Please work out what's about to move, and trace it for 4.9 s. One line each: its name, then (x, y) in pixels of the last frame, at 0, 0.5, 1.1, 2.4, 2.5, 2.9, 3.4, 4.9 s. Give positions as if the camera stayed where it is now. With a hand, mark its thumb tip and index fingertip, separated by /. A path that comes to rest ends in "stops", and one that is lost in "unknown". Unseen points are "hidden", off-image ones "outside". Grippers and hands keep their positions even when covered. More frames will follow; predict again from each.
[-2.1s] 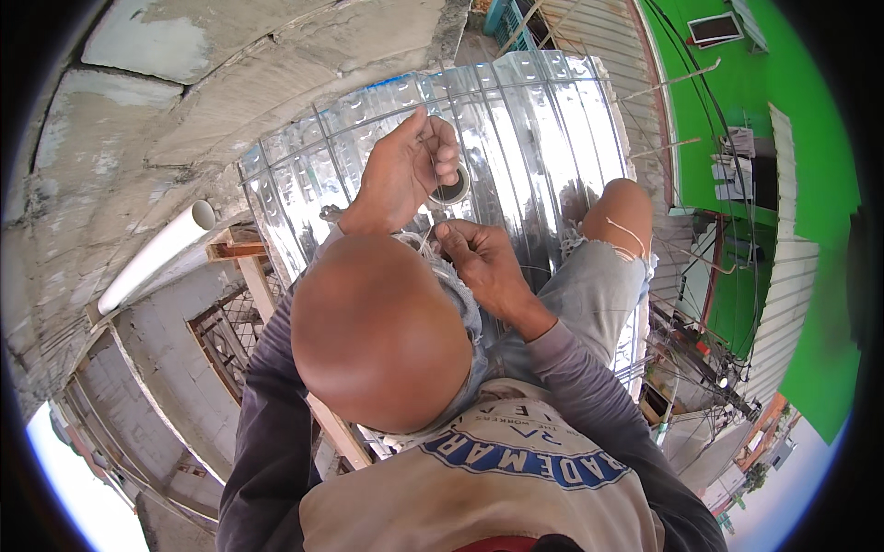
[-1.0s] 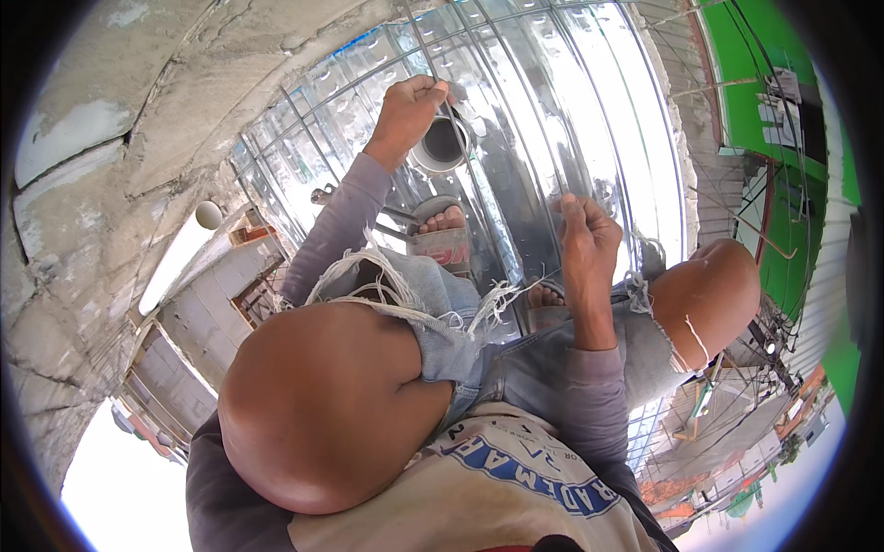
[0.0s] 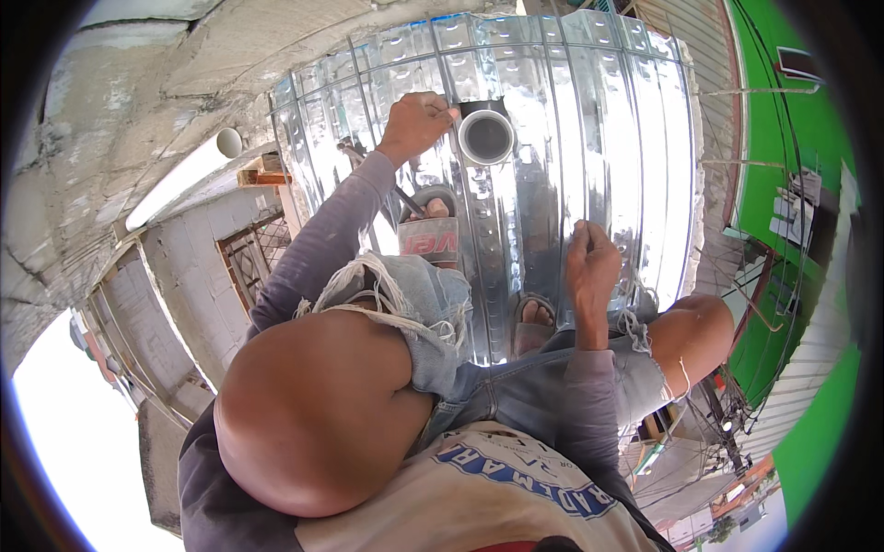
long steel rebar rod: (459, 168) (459, 163) hidden hidden hidden hidden (451, 132) (451, 132)
long steel rebar rod: (557, 138) (540, 136) (541, 133) (543, 161) (524, 159) (543, 155) (539, 148) (521, 127)
left hand: (455, 114)/(446, 116) (487, 92)/(482, 93) (545, 108)/(524, 108) (547, 103)/(537, 111) (545, 103)/(535, 112) (542, 109)/(529, 116) (540, 108)/(525, 100) (530, 66)/(512, 83)
right hand: (584, 223)/(577, 235) (548, 237)/(546, 248) (627, 158)/(628, 153) (631, 160)/(633, 154) (626, 154)/(632, 148) (629, 164)/(630, 160) (627, 165)/(629, 158) (620, 167)/(626, 159)

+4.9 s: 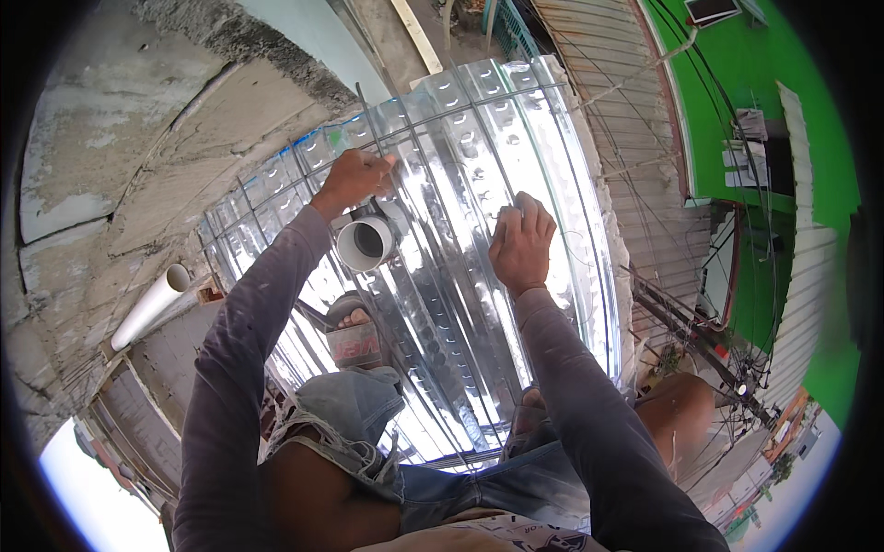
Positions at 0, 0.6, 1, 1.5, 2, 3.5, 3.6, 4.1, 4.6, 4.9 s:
steel pincers with red-banded handles: (309, 315) (309, 315) (309, 315) (309, 315) (309, 315) (421, 204) (437, 203) (450, 208) (443, 90) (420, 70)
long steel rebar rod: (406, 214) (420, 212) (414, 221) (414, 221) (414, 221) hidden hidden (441, 205) (462, 193) (460, 186)
left hand: (392, 157)/(385, 176) (423, 131)/(405, 128) (262, 285)/(267, 287) (297, 287)/(300, 294) (235, 318)/(249, 322) (388, 194)/(399, 200) (407, 193)/(414, 199) (405, 117)/(402, 116) (420, 107)/(423, 101) (422, 107)/(426, 104)
right hand: (504, 224)/(506, 215) (506, 221)/(512, 210) (498, 238)/(500, 224) (492, 249)/(501, 226) (482, 246)/(500, 225) (371, 272)/(371, 244) (398, 260)/(389, 231) (440, 248)/(444, 236) (479, 104)/(483, 96) (468, 71)/(459, 59)

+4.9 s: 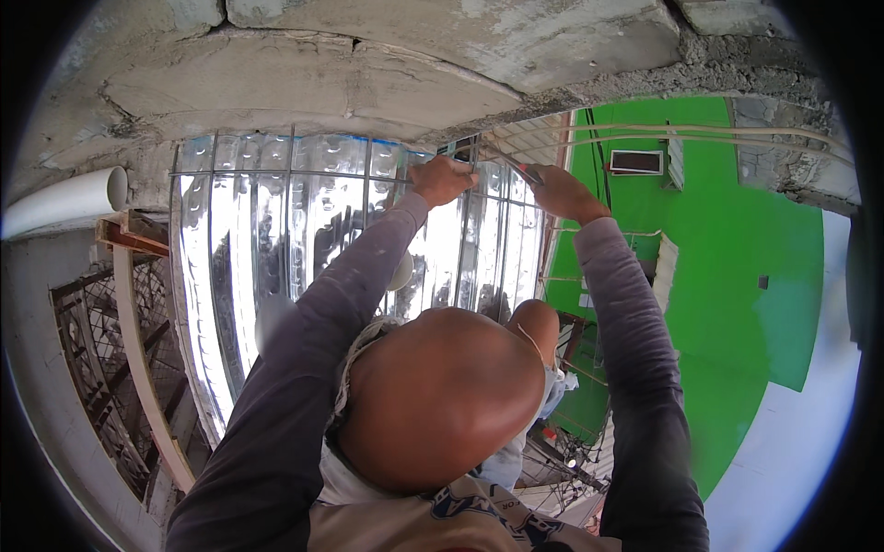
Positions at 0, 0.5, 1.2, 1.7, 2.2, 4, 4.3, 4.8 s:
steel pincers with red-banded handles: (522, 168) (518, 147) (512, 145) (499, 152) (496, 159) (462, 192) (468, 183) (487, 172)
long steel rebar rod: (461, 248) (462, 245) (462, 252) (455, 255) (449, 256) (427, 311) (438, 279) (443, 268)
left hand: (478, 180)/(470, 176) (477, 183)/(470, 184) (474, 185)/(467, 184) (463, 187)/(448, 181) (455, 180)/(447, 181) (442, 187)/(446, 189) (449, 181)/(447, 182) (454, 179)/(447, 179)
right hand: (538, 185)/(528, 170) (550, 167)/(539, 154) (544, 163)/(537, 155) (528, 173)/(524, 161) (506, 182)/(511, 185) (439, 219)/(455, 219) (455, 209)/(470, 201) (489, 197)/(498, 195)

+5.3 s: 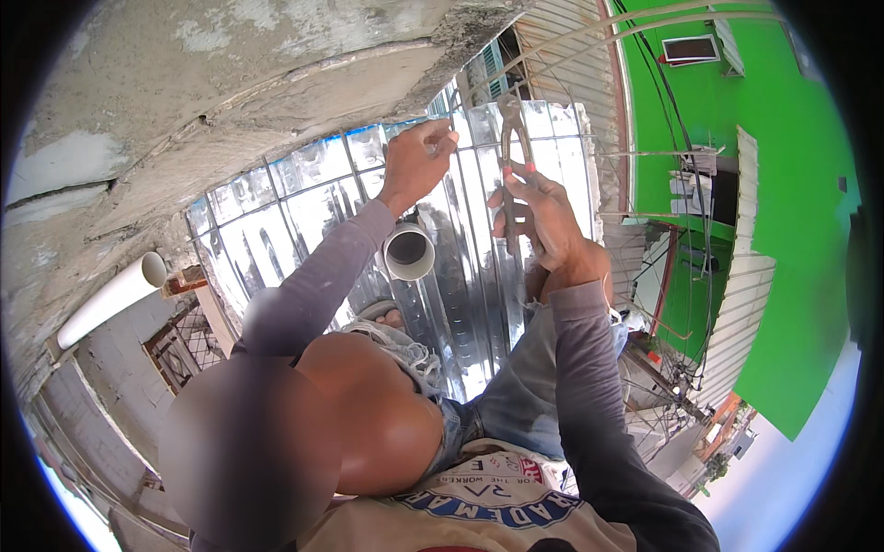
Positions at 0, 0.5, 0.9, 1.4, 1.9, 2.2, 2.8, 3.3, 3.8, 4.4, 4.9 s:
steel pincers with red-banded handles: (517, 159) (549, 174) (610, 175) (561, 232) (552, 233) (541, 211) (500, 33) (487, 35) (466, 40) (475, 47) (439, 63)
long steel rebar rod: (470, 235) (482, 244) (482, 244) (466, 241) (458, 240) (454, 239) (499, 235) (497, 233) (494, 235) (497, 236) (470, 222)
left hand: (460, 139)/(452, 129) (542, 120)/(536, 148) (596, 156)/(585, 165) (468, 179)/(455, 186) (452, 185)/(444, 193) (452, 186)/(443, 193) (489, 185)/(479, 197) (490, 189)/(483, 198) (492, 189)/(484, 197) (498, 188)/(488, 197) (457, 104)/(444, 112)
right hand: (509, 174)/(499, 180) (611, 214)/(580, 199) (668, 178)/(643, 164) (615, 209)/(604, 209) (593, 206)/(580, 208) (591, 165)/(575, 171) outside outside outside/(442, 7) outside/(457, 4) (426, 11)/(435, 25)

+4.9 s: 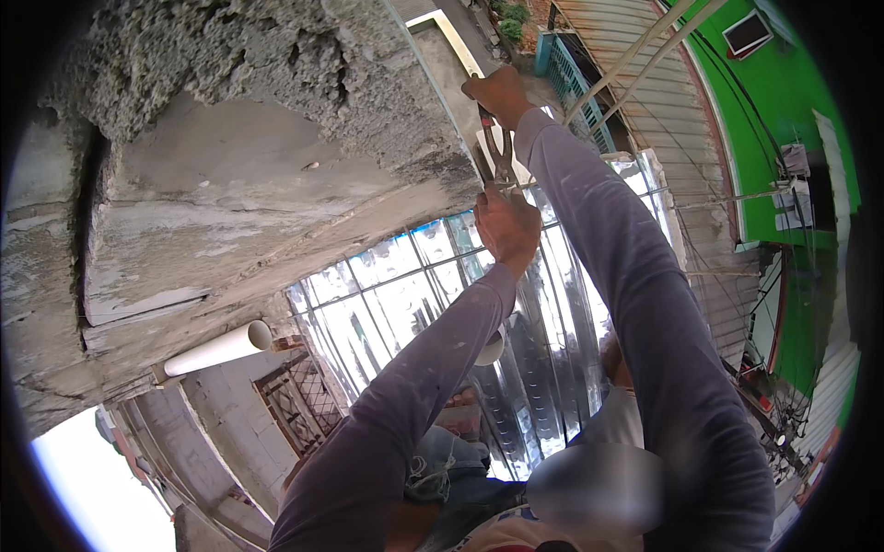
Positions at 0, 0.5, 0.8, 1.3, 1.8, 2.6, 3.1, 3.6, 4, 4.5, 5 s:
steel pincers with red-banded handles: (497, 138) (500, 143) (490, 147) (486, 147) (489, 147) (492, 145) (499, 146) (512, 158) (502, 140) (515, 153) (512, 160)
long steel rebar rod: (544, 304) (543, 320) (546, 325) (545, 321) (547, 316) (544, 317) (545, 316) (548, 307) (543, 318) stops
left hand: (515, 185)/(506, 194) (515, 190)/(509, 205) (510, 194)/(507, 214) (509, 198)/(510, 221) (511, 197)/(510, 212) (491, 203)/(501, 224) (493, 202)/(500, 222) (493, 204)/(496, 216) (493, 198)/(501, 215) (500, 195)/(506, 208) (495, 195)/(499, 206)
right hand: (469, 86)/(483, 98) (475, 95)/(486, 106) (474, 102)/(482, 111) (467, 95)/(471, 106) (475, 81)/(483, 98) (472, 80)/(483, 96) (471, 77)/(483, 87) (486, 68)/(493, 73) (470, 76)/(478, 84) (489, 110)/(497, 120) (510, 117)/(505, 123)

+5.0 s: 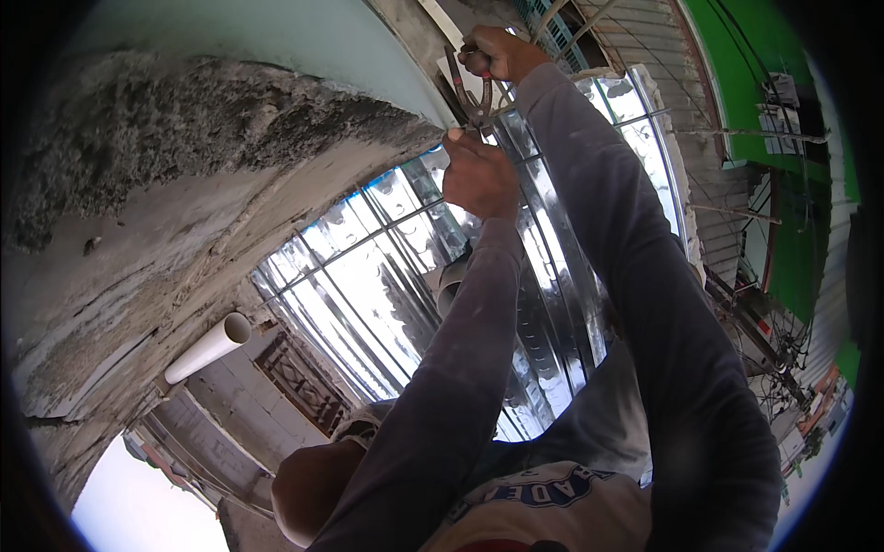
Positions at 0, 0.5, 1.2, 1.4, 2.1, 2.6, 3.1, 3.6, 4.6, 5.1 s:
steel pincers with red-banded handles: (471, 86) (451, 69) (644, 391) (624, 422) (570, 411) (658, 349) (679, 320) (616, 196) (622, 331) (622, 331)
thin tie wire: hidden hidden hidden hidden hidden hidden hidden hidden (603, 328) (664, 335)
long steel rebar rod: (535, 269) (532, 271) (529, 265) (514, 274) (485, 259) (503, 280) stops
left hand: (454, 130)/(461, 141) (456, 133)/(465, 144) (468, 125)/(474, 132) (444, 135)/(450, 138) (442, 150)/(438, 145) (679, 278)/(673, 285) (625, 321)/(596, 285) (458, 338)/(439, 260) (594, 379)/(594, 317) (620, 377)/(597, 364)
right hand: (461, 38)/(456, 45) outside/(444, 5) (692, 265)/(648, 274) (671, 328)/(638, 333) (584, 324)/(557, 327) (748, 263)/(718, 236) (689, 351)/(725, 312) (599, 220)/(609, 223) (646, 331)/(621, 330) (744, 303)/(740, 296)

